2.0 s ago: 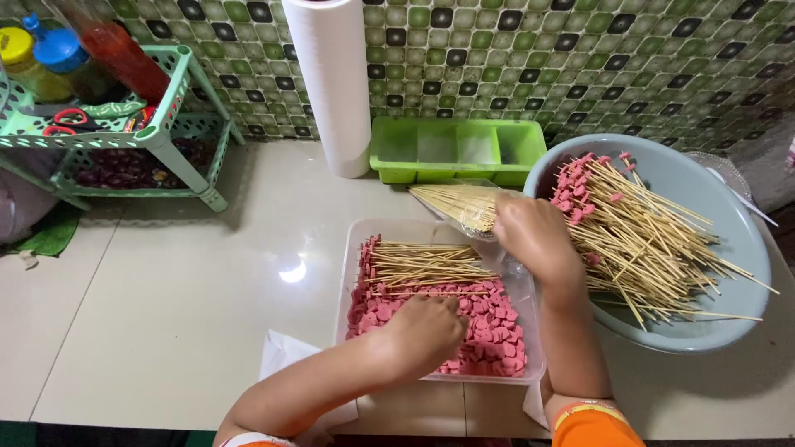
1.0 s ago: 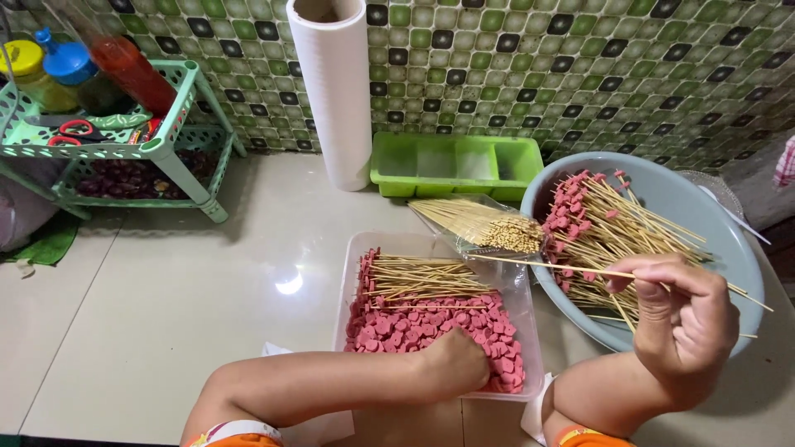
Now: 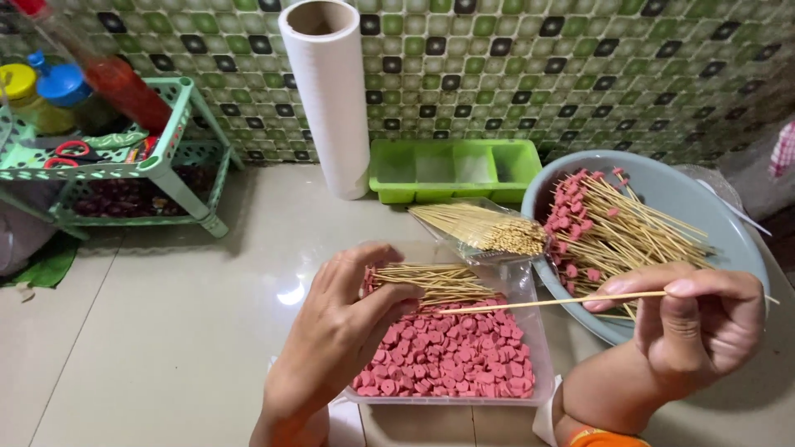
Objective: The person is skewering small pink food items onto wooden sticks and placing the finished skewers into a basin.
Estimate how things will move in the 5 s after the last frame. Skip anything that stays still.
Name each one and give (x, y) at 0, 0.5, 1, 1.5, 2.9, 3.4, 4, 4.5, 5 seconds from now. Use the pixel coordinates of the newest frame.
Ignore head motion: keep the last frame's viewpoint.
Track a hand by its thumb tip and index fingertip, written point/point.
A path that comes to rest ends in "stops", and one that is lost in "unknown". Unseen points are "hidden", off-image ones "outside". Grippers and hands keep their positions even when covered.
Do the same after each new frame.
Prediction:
wooden skewer: (565, 300) (561, 297) (522, 297) (493, 292) (479, 279) (441, 276) hidden hidden hidden
small pink food slice: (409, 304) (418, 321) (424, 338) (425, 307) hidden hidden hidden hidden hidden
left hand: (416, 302)/(412, 289) (413, 331)/(415, 316) (418, 345)/(429, 336) (433, 307)/(432, 297) (439, 291)/(439, 250) (388, 298)/(388, 286) (407, 305)/(408, 276) (453, 397)/(463, 367) (468, 323)/(462, 254)
right hand: (683, 300)/(689, 287) (690, 280)/(683, 271) (582, 310)/(585, 293) (552, 319)/(504, 278) (529, 324)/(492, 280) (511, 265)/(502, 257) (487, 248)/(494, 246) (510, 242)/(508, 238) (688, 271)/(701, 269)

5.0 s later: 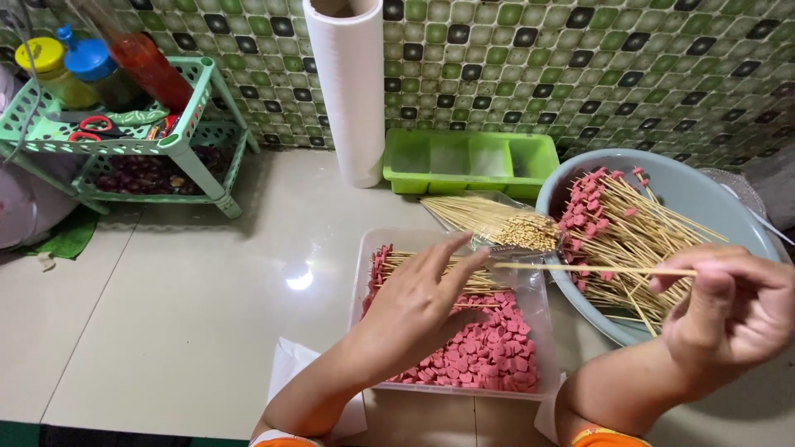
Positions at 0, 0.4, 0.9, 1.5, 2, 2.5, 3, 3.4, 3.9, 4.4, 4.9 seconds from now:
wooden skewer: (609, 269) (543, 277) (549, 256) (546, 252) (537, 257) (534, 262) (529, 264) (524, 266) (524, 266) (513, 257) (504, 266)
small pink food slice: hidden hidden hidden hidden hidden hidden hidden hidden hidden (434, 252) (419, 244)
left hand: (481, 312)/(478, 243) (441, 287)/(449, 277) (455, 286)/(435, 287) (469, 355)/(468, 354) (463, 363)/(461, 363) (460, 363)/(451, 365) (481, 360)/(495, 339) (498, 369)/(505, 359) (501, 373)/(502, 370) (436, 266)/(452, 243) (435, 260)/(441, 221)
right hand: (711, 271)/(725, 269) (562, 286)/(558, 278) (598, 280)/(578, 260) (579, 274)/(565, 251) (573, 277)/(557, 255) (569, 282)/(551, 258) (566, 282)/(550, 260) (564, 285)/(547, 261) (563, 286)/(546, 261) (563, 290)/(535, 245) (562, 303)/(522, 255)

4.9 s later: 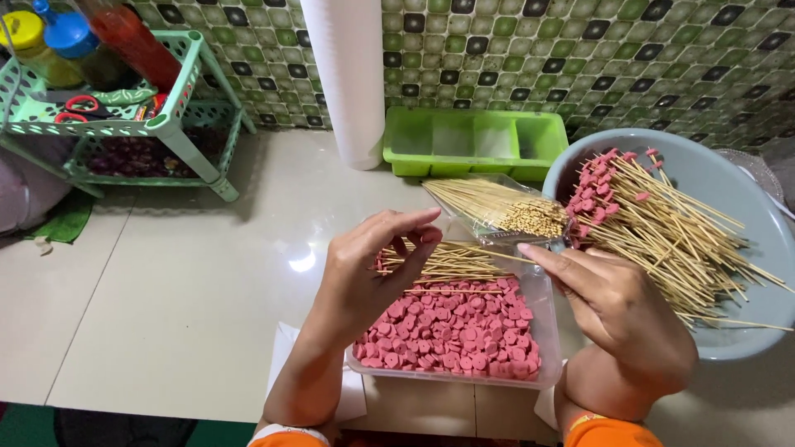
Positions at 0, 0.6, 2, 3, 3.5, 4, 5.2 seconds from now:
wooden skewer: (507, 256) (504, 261) (488, 280) hidden hidden hidden hidden
wooden skewer: hidden hidden hidden hidden hidden (542, 205) (538, 270)
small pink food slice: (417, 235) (437, 251) hidden hidden hidden hidden hidden
left hand: (434, 251)/(440, 211) (433, 258)/(434, 247) (450, 290)/(460, 267) (469, 325)/(465, 327) (486, 325)/(479, 330) (478, 323)/(476, 327) (437, 295)/(444, 286)
right hand: (567, 294)/(526, 245) (568, 296)/(524, 250) (533, 303)/(506, 273) (499, 225)/(501, 217) (528, 212)/(520, 222) (581, 200)/(570, 193) (578, 286)/(581, 272)

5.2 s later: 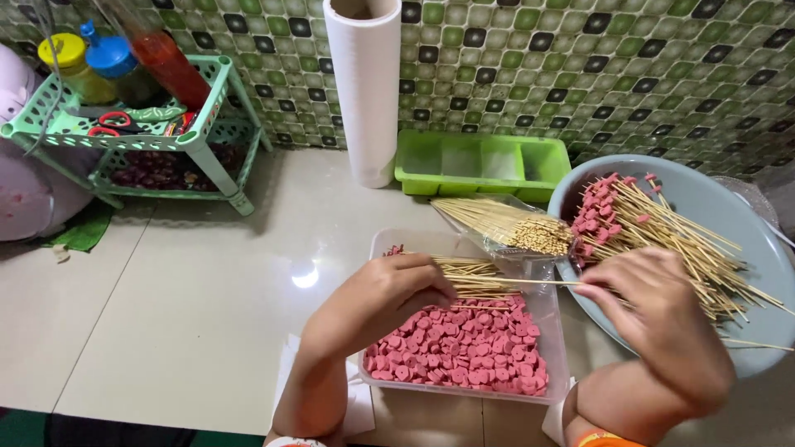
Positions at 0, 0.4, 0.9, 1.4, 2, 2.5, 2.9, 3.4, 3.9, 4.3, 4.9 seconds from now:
wooden skewer: (540, 282) (524, 246) (496, 253) (496, 259) (489, 266) (474, 293) (486, 295) hidden hidden hidden hidden
small pink food slice: (443, 302) (425, 231) (434, 232) (434, 242) (440, 258) hidden hidden hidden hidden hidden hidden
left hand: (445, 304)/(451, 295) (428, 241)/(431, 226) (434, 248)/(442, 218) (431, 252)/(434, 233) (438, 269)/(444, 249) (442, 301)/(449, 304) (425, 290)/(423, 296) (466, 325)/(464, 312) (481, 344)/(483, 332) (491, 342)/(479, 329) (461, 330)/(443, 314)
right hand: (579, 299)/(581, 285) (566, 282)/(550, 243) (544, 302)/(517, 256) (547, 308)/(518, 262) (541, 308)/(509, 269) (509, 310)/(479, 282) (536, 256)/(524, 238) (493, 236)/(498, 231) (497, 234)/(504, 233) (553, 228)/(547, 232) (669, 332)/(672, 321)

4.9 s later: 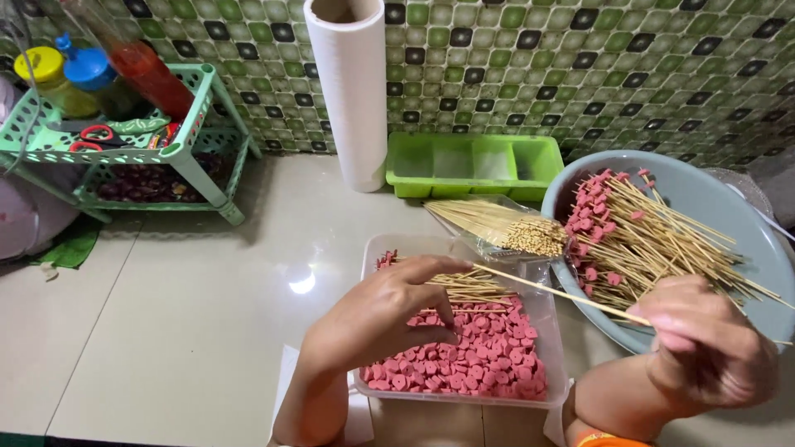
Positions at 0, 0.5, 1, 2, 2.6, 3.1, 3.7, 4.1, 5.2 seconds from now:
wooden skewer: (578, 299) (527, 290) (505, 259) (493, 261) (489, 266) (474, 293) (509, 309) hidden hidden
small pink food slice: hidden (453, 311) (424, 229) (432, 236) (441, 257) hidden hidden hidden hidden
left hand: (455, 339)/(437, 323) (452, 319)/(450, 307) (421, 241)/(421, 232) (434, 253)/(430, 227) (438, 266)/(441, 247) (465, 303)/(470, 296) (445, 305)/(442, 299) (414, 258)/(418, 255) (480, 323)/(476, 314)
right hand: (666, 337)/(669, 325) (566, 313)/(544, 287) (549, 297)/(527, 260) (533, 305)/(509, 262) (533, 314)/(507, 267) (527, 319)/(480, 282) (537, 241)/(520, 243) (506, 235)/(506, 229) (530, 218)/(523, 216)

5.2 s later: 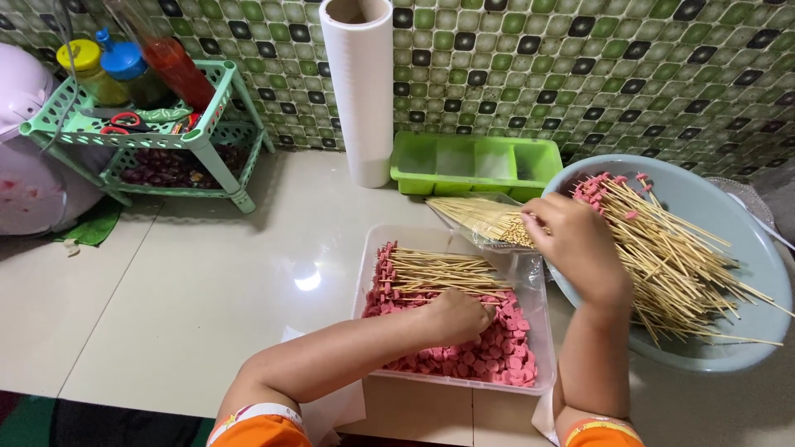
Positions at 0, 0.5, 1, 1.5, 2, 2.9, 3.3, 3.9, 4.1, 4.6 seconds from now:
wooden skewer: hidden (560, 227) (582, 238) (595, 248) (613, 256) (481, 293) (501, 272) (493, 258) (489, 263) (474, 286)
small pink food slice: hidden hidden hidden hidden hidden hidden (414, 224) (447, 240) (445, 250) hidden
left hand: (476, 323)/(472, 315) (497, 329)/(489, 327) (498, 335)/(496, 334) (493, 348)/(513, 340) (466, 299)/(480, 288) (456, 306)/(465, 302) (420, 235)/(425, 200) (441, 255)/(451, 227) (447, 264)/(455, 243) (449, 293)/(465, 272)
right hand: (528, 219)/(521, 217) (606, 225)/(613, 222) (644, 243)/(662, 238) (663, 258)/(683, 248) (719, 292)/(740, 274) (522, 326)/(489, 289) (552, 318)/(524, 272) (527, 310)/(511, 262) (534, 312)/(508, 269) (511, 315)/(483, 293)

